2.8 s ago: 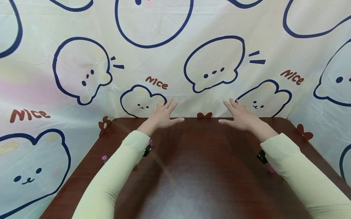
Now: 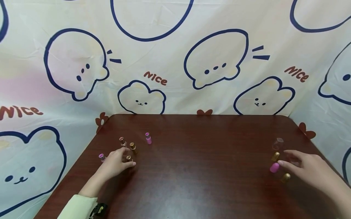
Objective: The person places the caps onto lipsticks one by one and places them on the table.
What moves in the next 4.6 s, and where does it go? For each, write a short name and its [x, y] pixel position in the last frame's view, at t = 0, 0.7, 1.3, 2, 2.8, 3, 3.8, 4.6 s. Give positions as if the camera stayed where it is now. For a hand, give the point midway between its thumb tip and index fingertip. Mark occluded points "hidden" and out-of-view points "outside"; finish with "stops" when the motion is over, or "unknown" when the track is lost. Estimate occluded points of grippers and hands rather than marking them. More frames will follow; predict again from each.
gold lipstick tube: [129, 160] [129, 160] [130, 161] [134, 158] [146, 150] [152, 147] [167, 134] [176, 128]
gold lipstick cap: [285, 178] [285, 178] [286, 178] [290, 174] [273, 151] [264, 146] [246, 134] [231, 128]
left hand: [129, 157] [130, 161] [129, 165] [132, 162] [142, 153] [148, 150] [162, 138] [172, 131]
right hand: [279, 158] [279, 175] [279, 179] [283, 176] [266, 154] [258, 148] [240, 135] [225, 128]

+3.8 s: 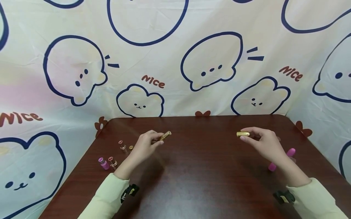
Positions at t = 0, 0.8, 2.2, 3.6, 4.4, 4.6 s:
gold lipstick tube: [165, 136] [174, 130] [191, 129] [193, 131] [192, 133] [191, 134]
gold lipstick cap: [243, 134] [228, 128] [209, 128] [204, 131] stops
left hand: [161, 140] [170, 132] [187, 130] [192, 133] stops
right hand: [237, 135] [222, 128] [203, 129] [198, 132] stops

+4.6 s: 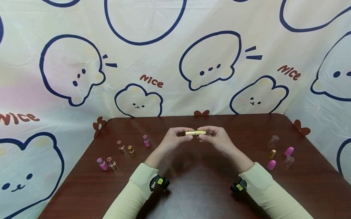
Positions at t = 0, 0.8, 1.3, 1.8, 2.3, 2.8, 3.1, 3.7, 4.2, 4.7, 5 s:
gold lipstick tube: [190, 133] [199, 127] [206, 126] [212, 126] [215, 130] stops
gold lipstick cap: [201, 133] [208, 126] [213, 123] [216, 123] [217, 124] stops
left hand: [190, 134] [175, 139] [164, 149] [147, 159] [133, 167] [117, 172] [106, 172] [93, 167] [98, 163] [100, 164] [101, 166]
right hand: [195, 133] [202, 126] [206, 124] [209, 125] [212, 127] [212, 128] stops

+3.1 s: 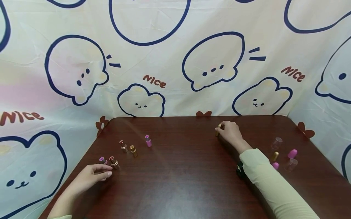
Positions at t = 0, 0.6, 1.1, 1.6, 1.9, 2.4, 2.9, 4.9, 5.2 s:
pink lipstick tube: [103, 161] [103, 161] [104, 163] [104, 162] [104, 162] [104, 163] [102, 162] [108, 142] [117, 138]
left hand: [108, 171] [96, 166] [100, 162] [103, 163] [103, 165] [103, 165] [102, 165] [107, 145] [116, 141]
right hand: [214, 129] [213, 129] [213, 129] [214, 131] [214, 131] [220, 130] [227, 129] unknown

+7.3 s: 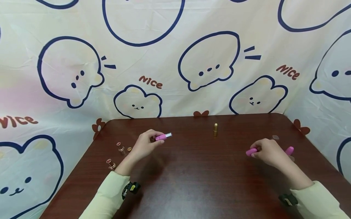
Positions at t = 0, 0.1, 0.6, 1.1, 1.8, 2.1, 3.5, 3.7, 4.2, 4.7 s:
pink lipstick tube: [163, 137] [164, 137] [172, 137] [179, 136] [185, 135] [187, 135] stops
pink lipstick cap: [252, 151] [248, 151] [226, 144] [215, 140] [208, 135] [207, 134] [201, 135] stops
left hand: [160, 139] [161, 139] [170, 139] [176, 139] [182, 138] [184, 136] [190, 136] stops
right hand: [247, 153] [244, 152] [223, 145] [211, 141] [203, 136] [203, 134] [197, 135] stops

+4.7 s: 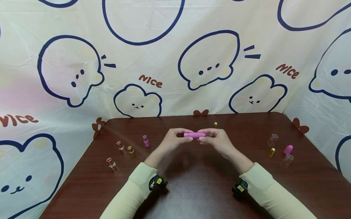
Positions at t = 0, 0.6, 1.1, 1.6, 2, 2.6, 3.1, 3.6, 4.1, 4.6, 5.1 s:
pink lipstick tube: [189, 135] [189, 134] [194, 128] [196, 125] [200, 124] [202, 127] [204, 130] stops
pink lipstick cap: [200, 134] [200, 132] [204, 127] [205, 123] [207, 121] [206, 123] [207, 124] [206, 126] stops
left hand: [189, 136] [184, 137] [172, 145] [155, 159] [138, 164] [109, 159] [97, 155] [103, 163] [106, 166] [108, 165] [112, 166]
right hand: [195, 135] [195, 133] [199, 126] [200, 123] [201, 121] [201, 125] [200, 127] stops

